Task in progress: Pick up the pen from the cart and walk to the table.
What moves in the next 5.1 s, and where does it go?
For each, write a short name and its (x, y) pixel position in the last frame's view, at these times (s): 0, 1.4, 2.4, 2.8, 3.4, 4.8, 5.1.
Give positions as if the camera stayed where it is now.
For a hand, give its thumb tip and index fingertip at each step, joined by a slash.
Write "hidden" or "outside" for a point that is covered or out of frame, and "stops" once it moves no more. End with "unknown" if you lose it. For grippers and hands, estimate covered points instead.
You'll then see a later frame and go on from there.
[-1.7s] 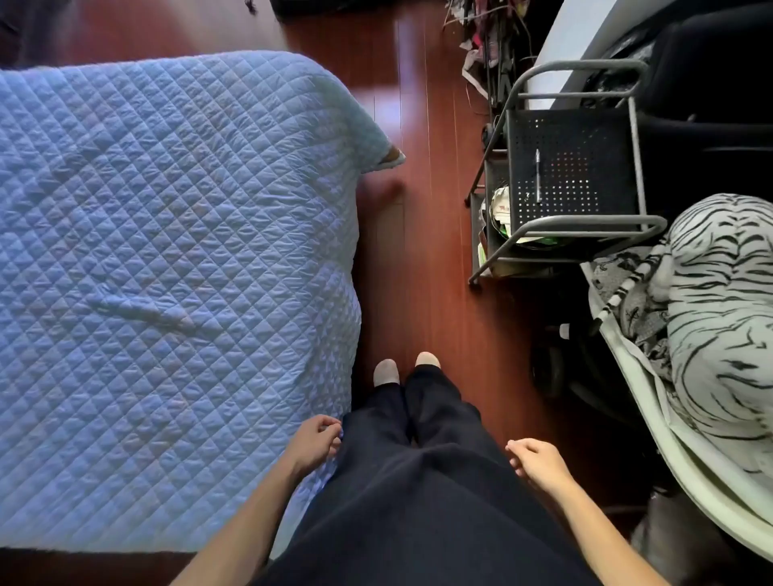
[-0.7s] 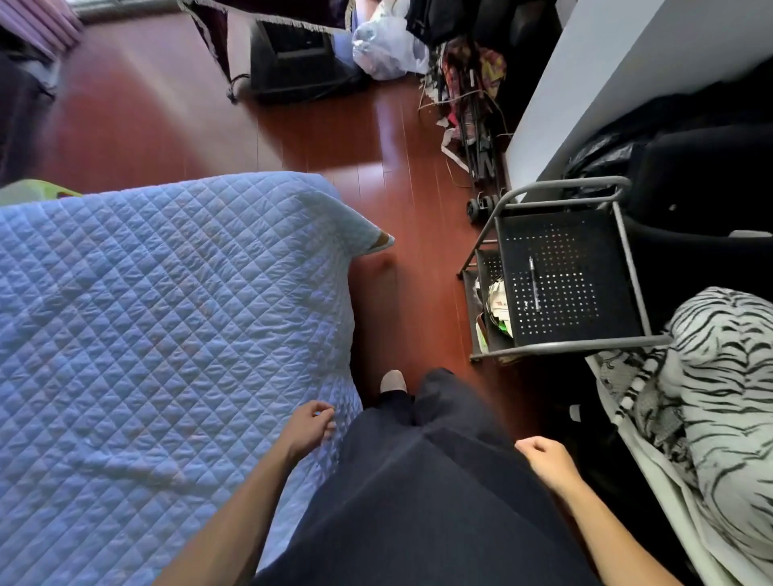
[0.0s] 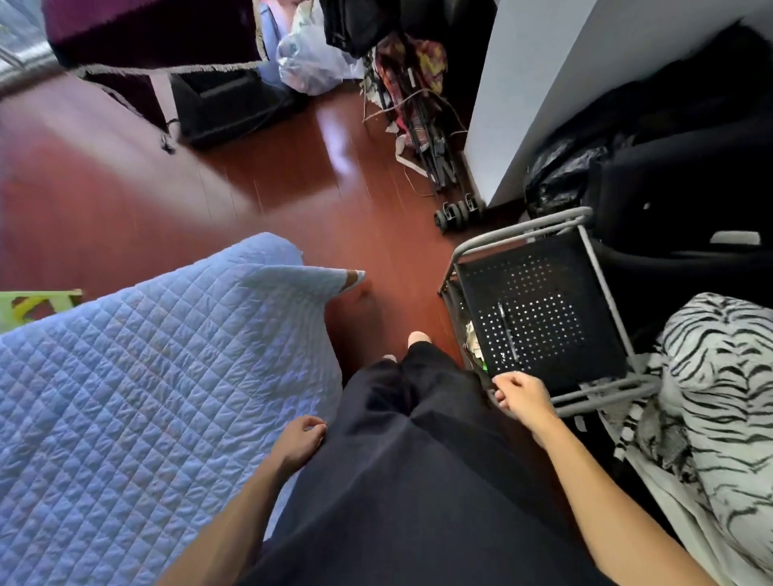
pen barrel with black grip: (507, 331) (506, 317) (430, 279) (384, 193) (327, 59) outside outside
left hand: (318, 435)/(326, 450) (355, 356)/(358, 363) (289, 366)/(297, 370) (256, 331)/(263, 336) (205, 127)/(213, 124) (51, 24)/(56, 24) (32, 28)/(38, 29)
right hand: (499, 386)/(493, 392) (503, 325)/(509, 325) (427, 267)/(423, 266) (381, 184)/(377, 182) (320, 51)/(317, 52) outside outside

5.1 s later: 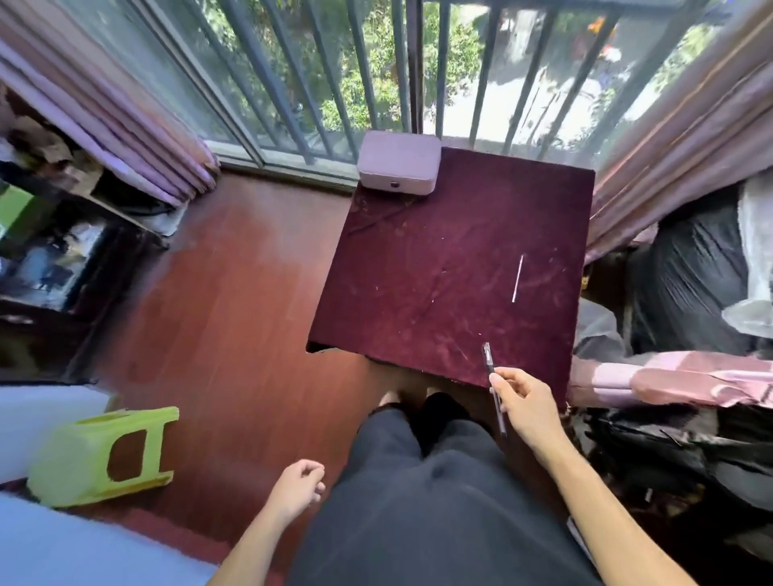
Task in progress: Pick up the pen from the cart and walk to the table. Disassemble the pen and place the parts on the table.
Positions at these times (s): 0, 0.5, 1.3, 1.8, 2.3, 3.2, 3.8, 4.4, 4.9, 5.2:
pen barrel with black grip: (495, 389) (470, 356) (431, 325) (423, 324) (427, 309) (430, 308) (427, 317) (412, 298) (415, 301) (420, 302)
clear pen cap with clip: hidden hidden (438, 304) (430, 305) (433, 302) (435, 302) (440, 288) (426, 255) stops
small metal pen tip cone: hidden hidden hidden hidden hidden hidden (432, 308) (414, 292) (417, 295) (422, 294)
left hand: (315, 478)/(320, 482) (354, 364)/(358, 367) (426, 309)/(433, 311) (426, 310)/(432, 315) (427, 308)/(433, 311) (430, 305)/(441, 309) (434, 315)/(442, 316) (414, 299)/(424, 296) (416, 303)/(425, 299) (420, 302)/(426, 295)
right hand: (492, 381)/(488, 379) (473, 348)/(469, 345) (434, 325)/(434, 319) (429, 322)/(428, 316) (437, 302)/(434, 301) (439, 303)/(435, 303) (445, 289)/(440, 288) (428, 250)/(427, 248) (432, 250)/(432, 244) (438, 272)/(434, 276)

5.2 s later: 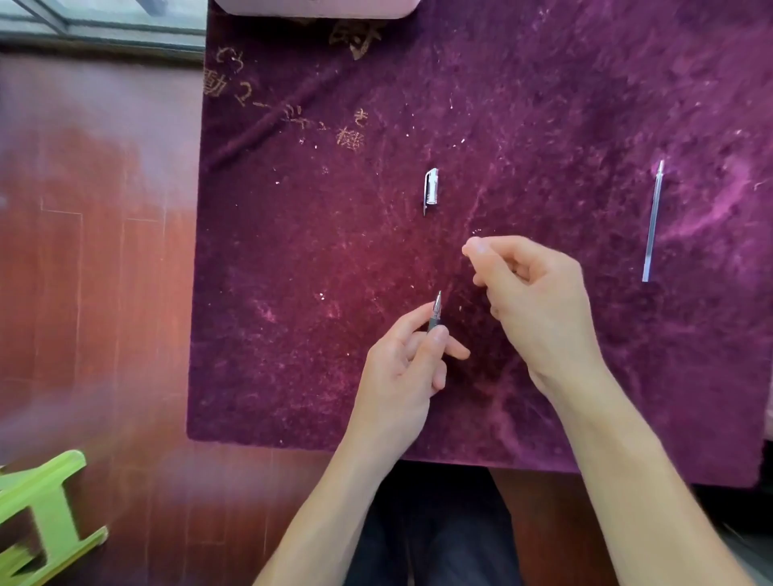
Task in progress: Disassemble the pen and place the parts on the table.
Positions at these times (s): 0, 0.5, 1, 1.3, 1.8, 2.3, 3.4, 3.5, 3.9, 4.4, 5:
pen barrel with black grip: (435, 324) (463, 341) (465, 345) (460, 339) (458, 335) (459, 337) (458, 345) (460, 344) (463, 342) (449, 319) (447, 296)
small metal pen tip cone: (437, 302) (467, 329) (469, 333) (465, 327) (463, 325) (464, 325) (465, 329) (467, 331) (473, 316) (473, 234) (449, 191)
thin ink cartridge: hidden hidden hidden hidden hidden hidden hidden hidden (469, 327) (456, 300) (452, 278)
left hand: (438, 327)/(445, 301) (463, 345)/(470, 348) (458, 350)/(472, 358) (454, 345)/(470, 355) (450, 342)/(464, 351) (450, 345)/(465, 354) (447, 351)/(464, 356) (449, 351)/(465, 358) (455, 350)/(471, 352) (441, 328)/(456, 327) (438, 305)/(454, 305)
right hand: (476, 241)/(465, 252) (468, 315)/(465, 323) (474, 321)/(468, 330) (478, 317)/(459, 318) (470, 315)/(460, 318) (473, 318)/(458, 319) (478, 322)/(469, 302) (476, 324)/(467, 322) (481, 307)/(472, 312) (486, 232)/(481, 225) (460, 193)/(452, 185)

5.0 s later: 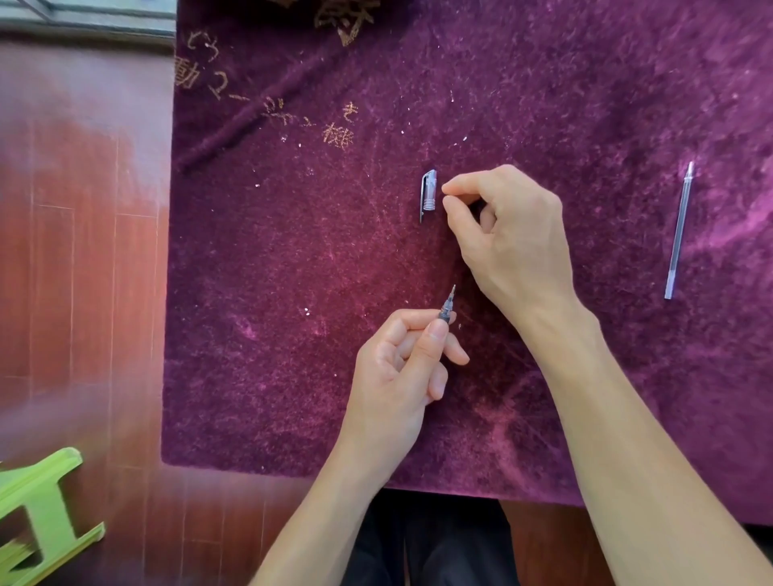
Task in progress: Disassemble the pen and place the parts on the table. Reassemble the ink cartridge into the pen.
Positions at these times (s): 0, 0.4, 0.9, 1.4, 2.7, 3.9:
pen barrel with black grip: (444, 315) (447, 314) (448, 319) (465, 334) (493, 364) (513, 317)
thin ink cartridge: (451, 295) (453, 294) (454, 299) (471, 312) (539, 288) (659, 232)
left hand: (435, 326)/(452, 326) (437, 325)/(454, 324) (440, 329)/(457, 328) (458, 343)/(473, 340) (486, 372)/(502, 370) (510, 326)/(525, 321)
right hand: (460, 198)/(452, 188) (460, 200)/(452, 186) (459, 210)/(454, 188) (495, 323)/(480, 320) (579, 224)/(563, 232) (679, 160)/(662, 164)

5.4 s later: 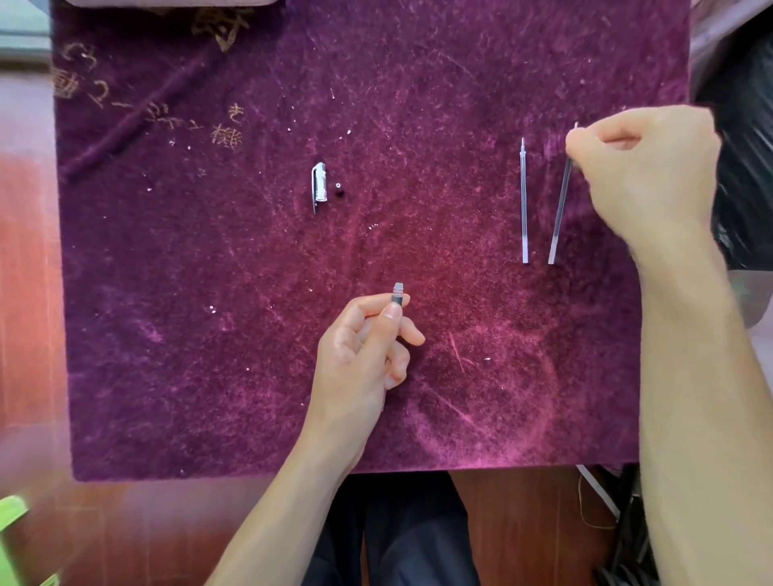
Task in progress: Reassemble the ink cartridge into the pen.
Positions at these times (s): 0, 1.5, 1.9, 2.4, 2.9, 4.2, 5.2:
pen barrel with black grip: (396, 301) (360, 329) (362, 334) (364, 327) (363, 318) (320, 277) (331, 288)
small metal pen tip cone: (339, 188) (339, 188) (339, 188) (339, 188) (339, 188) (339, 188) (342, 244)
thin ink cartridge: (563, 196) (392, 267) (374, 263) (362, 290) (360, 297) (312, 252) (324, 267)
left hand: (392, 310)/(408, 304) (352, 340)/(369, 334) (355, 343)/(372, 338) (355, 338)/(372, 331) (356, 328)/(371, 321) (315, 288)/(330, 279) (325, 299)/(340, 293)
right hand: (582, 130)/(570, 154) (445, 212)/(430, 226) (418, 203)/(409, 212) (392, 247)/(387, 259) (380, 285)/(372, 287) (335, 190)/(336, 169) (353, 247)/(343, 235)

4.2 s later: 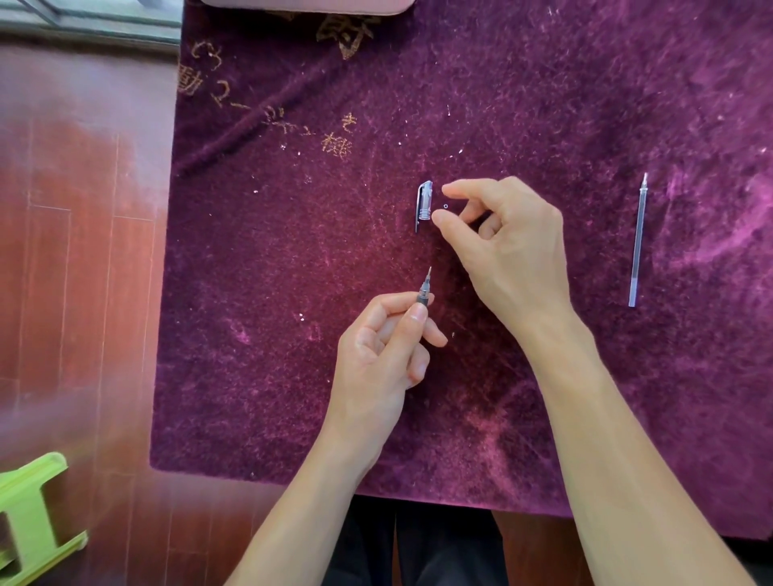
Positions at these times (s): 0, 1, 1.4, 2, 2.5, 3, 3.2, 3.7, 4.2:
pen barrel with black grip: (422, 300) (432, 312) (442, 318) (447, 314) (442, 315) (444, 316) (442, 316) (436, 311) (430, 310)
small metal pen tip cone: (446, 208) (447, 268) (449, 285) (452, 292) (446, 303) (449, 299) (448, 296) (442, 289) (438, 284)
thin ink cartridge: (428, 277) (437, 292) (446, 300) hidden hidden hidden hidden hidden hidden
left hand: (416, 311)/(431, 303) (425, 323)/(440, 318) (435, 328)/(452, 324) (439, 323)/(452, 317) (435, 326)/(451, 319) (436, 326)/(452, 318) (436, 325)/(450, 319) (428, 322)/(446, 315) (421, 322)/(437, 317)
right hand: (444, 210)/(446, 188) (460, 273)/(450, 259) (460, 289)/(465, 247) (461, 299)/(450, 278) (454, 298)/(443, 298) (456, 298)/(444, 286) (462, 300)/(443, 299) (454, 298)/(434, 298) (442, 296)/(435, 305)

